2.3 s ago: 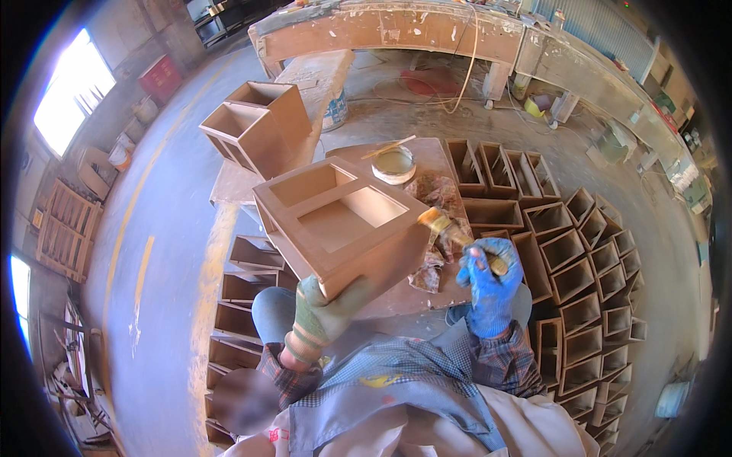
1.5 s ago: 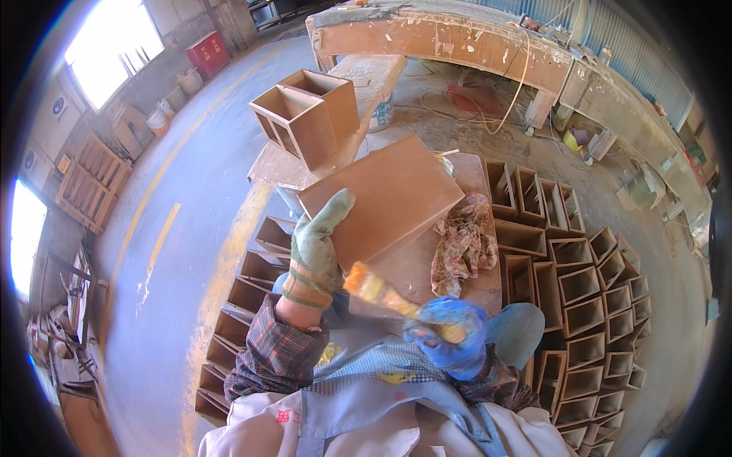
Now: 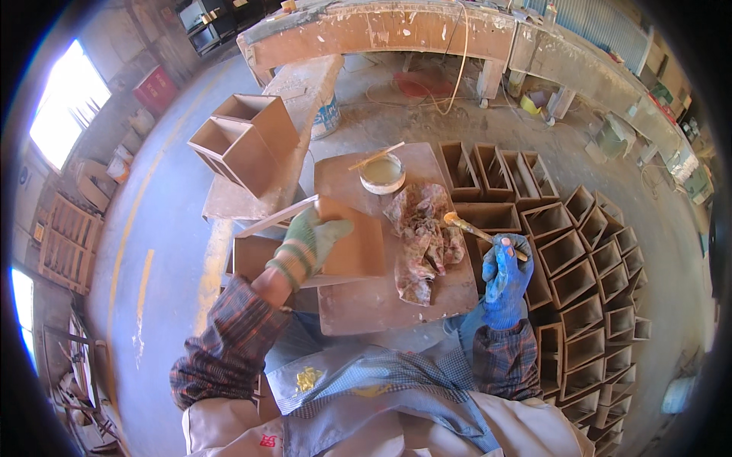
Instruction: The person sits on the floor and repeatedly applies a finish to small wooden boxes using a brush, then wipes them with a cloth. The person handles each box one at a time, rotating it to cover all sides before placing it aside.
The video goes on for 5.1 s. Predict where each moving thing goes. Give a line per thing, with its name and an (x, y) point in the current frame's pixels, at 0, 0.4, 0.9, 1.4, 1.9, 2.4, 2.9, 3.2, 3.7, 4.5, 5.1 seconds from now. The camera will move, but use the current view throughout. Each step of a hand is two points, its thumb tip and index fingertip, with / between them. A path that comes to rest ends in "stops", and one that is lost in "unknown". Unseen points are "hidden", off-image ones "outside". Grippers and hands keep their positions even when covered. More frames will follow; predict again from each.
paintbrush: (483, 234) (454, 206) (396, 173) (405, 174) (442, 206) (426, 215) (416, 195) (431, 239) (427, 240) (451, 226) (407, 215)
left hand: (348, 224)/(349, 216) (395, 224)/(382, 226) (338, 272)/(328, 255) (341, 273)/(332, 261) (342, 268)/(332, 259) (343, 270)/(331, 262) (344, 270)/(331, 262) (344, 268)/(332, 261) (342, 265)/(333, 256) (349, 253)/(342, 248) (275, 289)/(288, 264)
right hand: (507, 238)/(498, 241) (469, 205)/(468, 204) (391, 169)/(398, 168) (400, 174)/(407, 169) (455, 204)/(455, 199) (435, 208)/(437, 208) (423, 189)/(426, 190) (439, 228)/(442, 230) (434, 228)/(436, 230) (463, 222)/(463, 226) (405, 222)/(410, 218)

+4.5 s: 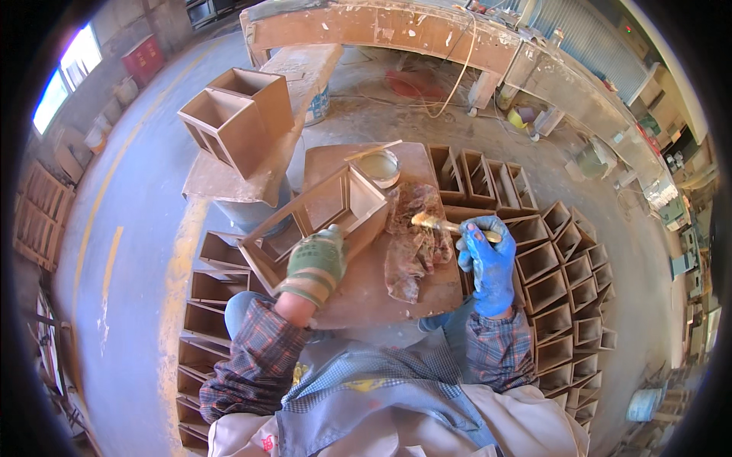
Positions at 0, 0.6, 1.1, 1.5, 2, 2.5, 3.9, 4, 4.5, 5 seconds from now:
wooden box with framed openings: (317, 226) (318, 231) (320, 234) (320, 234) (323, 243) stops
paintbrush: (454, 227) (412, 212) (416, 214) (426, 200) (398, 205) (388, 196) (382, 272) (381, 278) (385, 266) (386, 278)
left hand: (344, 246)/(336, 240) (268, 278)/(285, 253) (261, 282)/(279, 259) (266, 287)/(278, 269) (309, 306)/(309, 308) (316, 311)/(313, 313) (318, 312)/(318, 306) (318, 312)/(318, 306) (317, 318)/(318, 304) (318, 319)/(316, 305)
right hand: (467, 225)/(465, 229) (409, 219)/(414, 216) (420, 214)/(423, 211) (424, 202)/(430, 201) (405, 204)/(408, 201) (390, 199)/(394, 196) (388, 274)/(389, 268) (388, 288)/(390, 278) (389, 283)/(391, 270) (392, 288)/(395, 278)

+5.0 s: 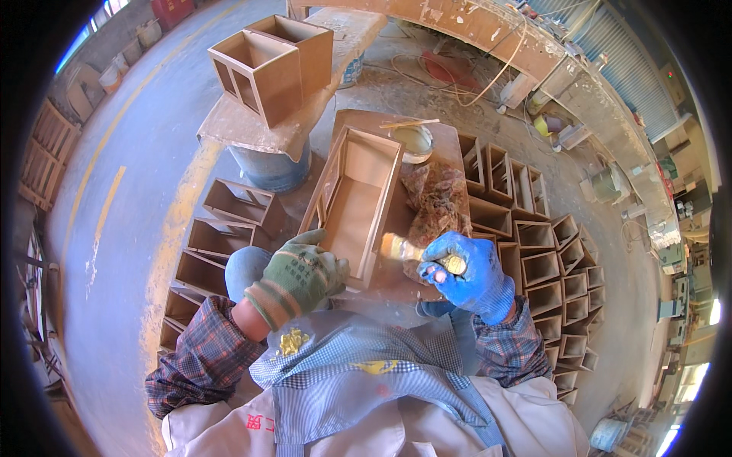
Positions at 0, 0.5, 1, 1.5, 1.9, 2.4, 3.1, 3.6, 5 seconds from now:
wooden box with framed openings: (352, 206) (351, 206) (352, 205) (352, 205) (352, 208) (358, 211) (362, 202) (372, 201) (377, 194)
paintbrush: (421, 255) (415, 263) (419, 249) (406, 309) (420, 301) (498, 257) (469, 254) (439, 285) (454, 263)
left hand: (332, 287)/(333, 272) (337, 284)/(333, 272) (338, 288)/(334, 271) (337, 288)/(333, 273) (336, 285)/(337, 269) (345, 280)/(346, 263) (370, 270)/(373, 252) (375, 274)/(379, 258) (323, 180)/(332, 165)
right hand: (426, 266)/(430, 257) (424, 275)/(424, 267) (430, 256)/(430, 249) (416, 317)/(416, 305) (440, 312)/(434, 295) (523, 282)/(518, 249) (491, 270)/(481, 256) (449, 322)/(457, 292) (478, 293)/(477, 266)

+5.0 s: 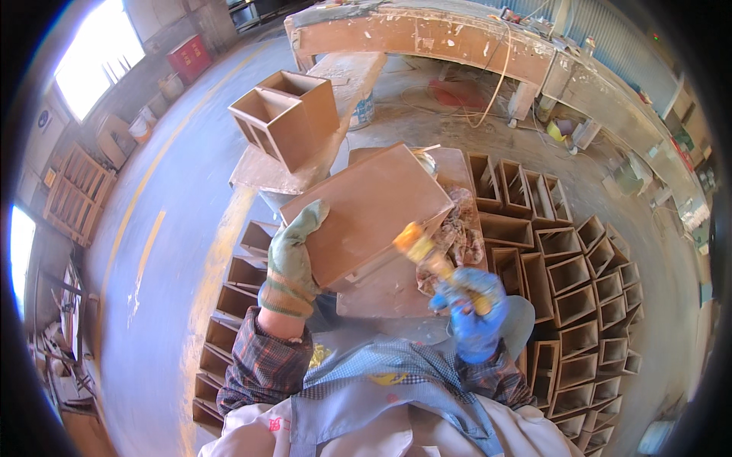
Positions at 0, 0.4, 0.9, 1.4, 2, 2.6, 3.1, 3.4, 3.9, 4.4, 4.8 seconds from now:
wooden box with framed openings: (366, 215) (360, 214) (365, 222) (357, 230) stops
paintbrush: (440, 266) (455, 258) (502, 252) (489, 249) (463, 211) (466, 231) (472, 231) (460, 198) (461, 275) (466, 260) (458, 223)
left hand: (319, 207)/(329, 196) (315, 205)/(323, 197) (373, 203)/(378, 199) (430, 246)/(423, 233) (367, 265)/(355, 252) stops
right hand: (465, 291)/(465, 267) (473, 289)/(473, 265) (519, 270)/(513, 256) (507, 258)/(502, 250) (472, 211)/(472, 210) (477, 233)/(477, 234) (483, 218)/(481, 222) (467, 193)/(468, 198) (473, 264)/(473, 266) (478, 257)/(476, 259) (463, 227)/(464, 220)

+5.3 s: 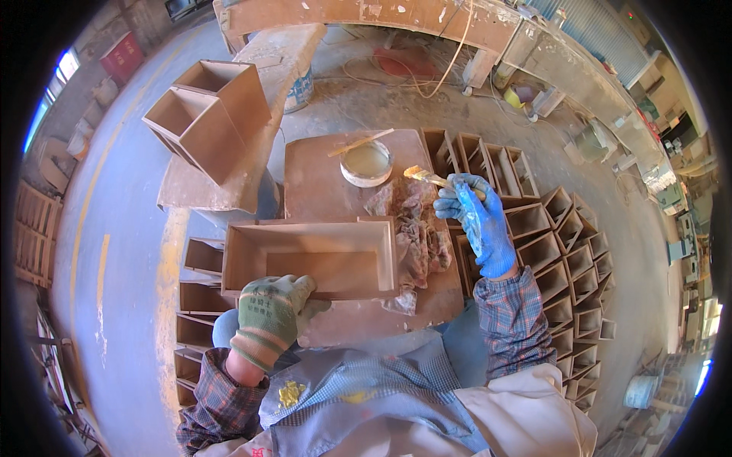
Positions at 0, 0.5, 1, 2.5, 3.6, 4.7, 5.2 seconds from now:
paintbrush: (443, 183) (452, 178) (430, 210) (374, 155) (370, 148) stops
stained cloth rag: (417, 240) (417, 240) (417, 240) (417, 240) (494, 279) (389, 233) (411, 289)
left hand: (323, 305)/(307, 292) (329, 306)/(313, 281) (441, 209)/(448, 207) (330, 293)/(327, 261) (484, 315)/(479, 292) (361, 295)/(365, 268) (365, 285)/(364, 258)
right hand: (460, 185)/(450, 179) (464, 181)/(456, 172) (441, 253)/(451, 203) (395, 160)/(396, 163) (506, 267)/(508, 236) (392, 218)/(394, 208) (383, 310)/(382, 289)

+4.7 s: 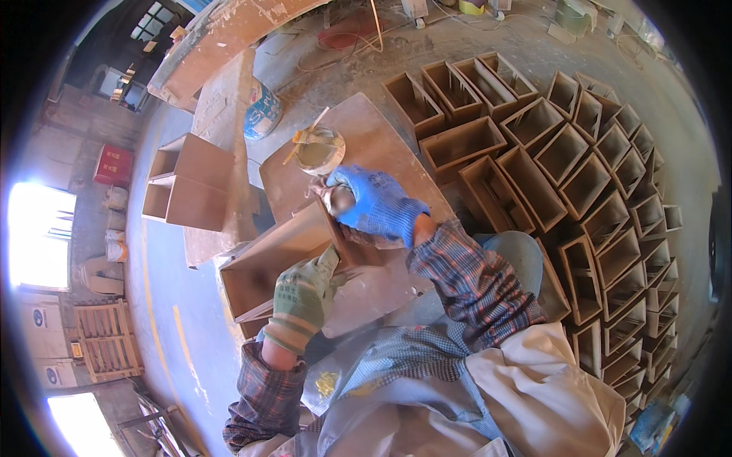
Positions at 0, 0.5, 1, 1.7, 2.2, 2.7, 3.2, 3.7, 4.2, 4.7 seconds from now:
wooden box with framed openings: (288, 260) (285, 258) (284, 253) (296, 254) (306, 241) (306, 231) (269, 261) (269, 255) (268, 256) (273, 240)
stained cloth rag: (341, 211) (411, 250) (387, 244) (359, 250) (271, 318) (309, 301) (322, 321) (279, 287) (289, 287) (261, 270)
left hand: (338, 279)/(334, 253) (339, 269)/(330, 244) (342, 251)/(335, 233) (238, 269)/(233, 275) (252, 265)/(251, 268) (259, 248)/(263, 255) (319, 340)/(283, 315) (282, 303)/(257, 286) (279, 291)/(273, 276) (261, 271)/(240, 264)
right hand: (334, 198)/(334, 187) (389, 281)/(380, 261) (375, 266)/(372, 252) (356, 273)/(357, 247) (278, 336)/(263, 327) (314, 319)/(303, 307) (324, 337)/(331, 316) (296, 276)/(276, 272) (291, 283)/(272, 270) (302, 281)/(285, 269)

